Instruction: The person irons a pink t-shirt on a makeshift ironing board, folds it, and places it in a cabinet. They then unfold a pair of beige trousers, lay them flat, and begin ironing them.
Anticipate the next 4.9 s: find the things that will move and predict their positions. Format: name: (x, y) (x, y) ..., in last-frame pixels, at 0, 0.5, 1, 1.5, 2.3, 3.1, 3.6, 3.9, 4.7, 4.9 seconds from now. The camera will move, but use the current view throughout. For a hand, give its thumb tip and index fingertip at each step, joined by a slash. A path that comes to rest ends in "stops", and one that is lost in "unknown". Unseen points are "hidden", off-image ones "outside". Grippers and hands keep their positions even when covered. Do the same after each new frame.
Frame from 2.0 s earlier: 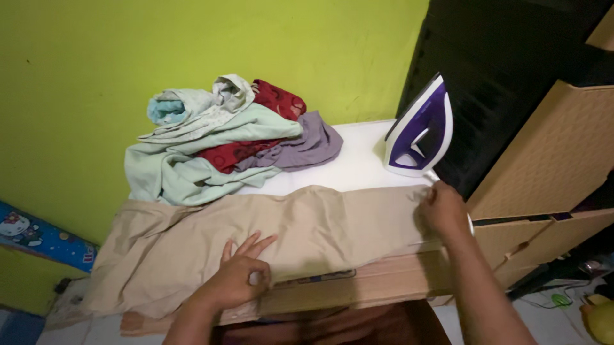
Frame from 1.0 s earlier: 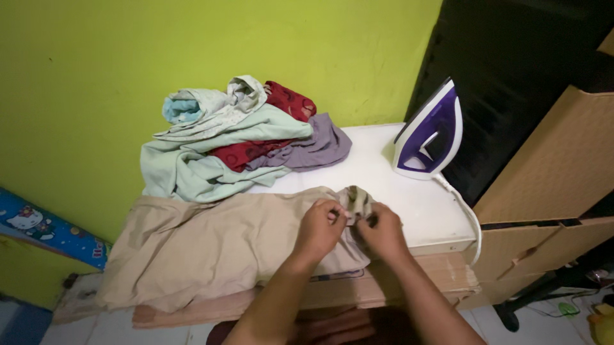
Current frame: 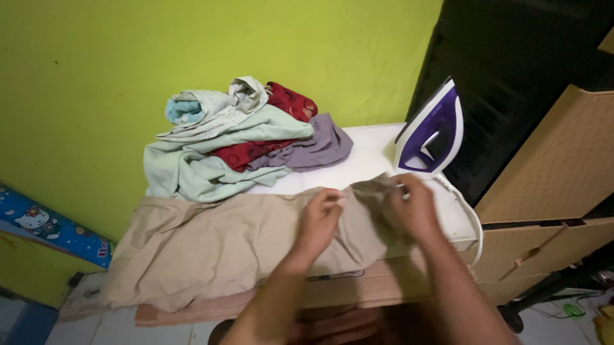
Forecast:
beige trousers: (255, 241) (281, 230) (281, 229) (282, 226) stops
purple and white iron: (431, 134) (431, 134) (431, 134) (431, 134) (431, 134) (436, 107) (518, 106) (512, 190) (343, 212) (341, 212)
left hand: (342, 204)/(344, 198) (246, 223)/(233, 203) (240, 221)/(227, 200) (239, 217)/(230, 191) (237, 213)/(231, 187) (236, 212)/(229, 184) (246, 211)/(255, 202) (287, 222)/(272, 200) (279, 224)/(276, 197) (284, 226)/(282, 201)
right hand: (393, 189)/(392, 182) (463, 150)/(470, 150) (441, 185)/(450, 175) (384, 212)/(390, 190) (431, 166)/(457, 147) (455, 115)/(457, 111) (539, 131)/(534, 123) (515, 179)/(523, 181) (319, 189)/(339, 184) (315, 192)/(336, 189)

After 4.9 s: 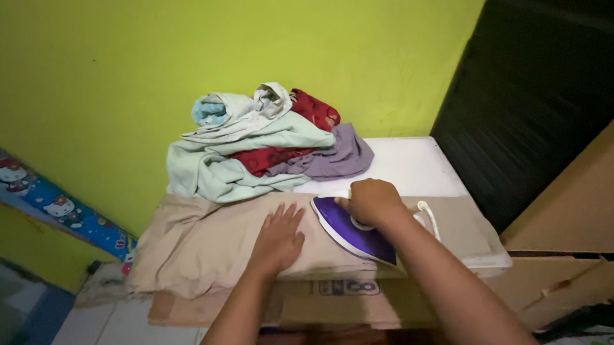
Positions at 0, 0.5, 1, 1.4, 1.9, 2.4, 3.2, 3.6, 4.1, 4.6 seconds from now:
purple and white iron: (363, 226) (365, 223) (374, 229) (375, 224) (381, 223) (404, 227) (417, 221) (416, 216) (432, 219) (440, 215)
left hand: (301, 234)/(301, 209) (316, 223)/(304, 203) (332, 234)/(319, 205) stops
right hand: (336, 203)/(358, 202) (337, 194)/(360, 198) (347, 200)/(370, 204) (349, 196)/(373, 199) (358, 196)/(381, 200) (378, 202)/(403, 204) (391, 204)/(417, 203) (391, 197)/(418, 196) (407, 194)/(434, 198) (417, 190)/(442, 196)

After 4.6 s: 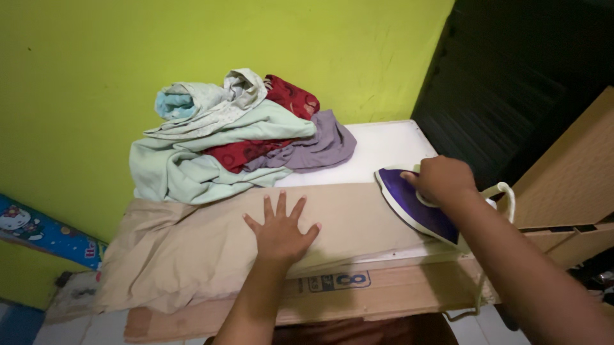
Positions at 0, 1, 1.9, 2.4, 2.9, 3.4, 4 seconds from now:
purple and white iron: (427, 202) (442, 195) (441, 194) (348, 227) (346, 228) (344, 224) (354, 227)
left hand: (318, 228)/(302, 198) (318, 226)/(302, 196) (297, 224)/(287, 197) (291, 226)/(285, 199) (290, 226)/(288, 198) (290, 224)/(288, 197) (303, 223)/(301, 198)
right hand: (401, 177)/(427, 182) (420, 167)/(445, 174) (431, 177)/(440, 166) (342, 191)/(333, 176) (333, 192)/(326, 178) (336, 189)/(323, 175) (343, 191)/(331, 177)

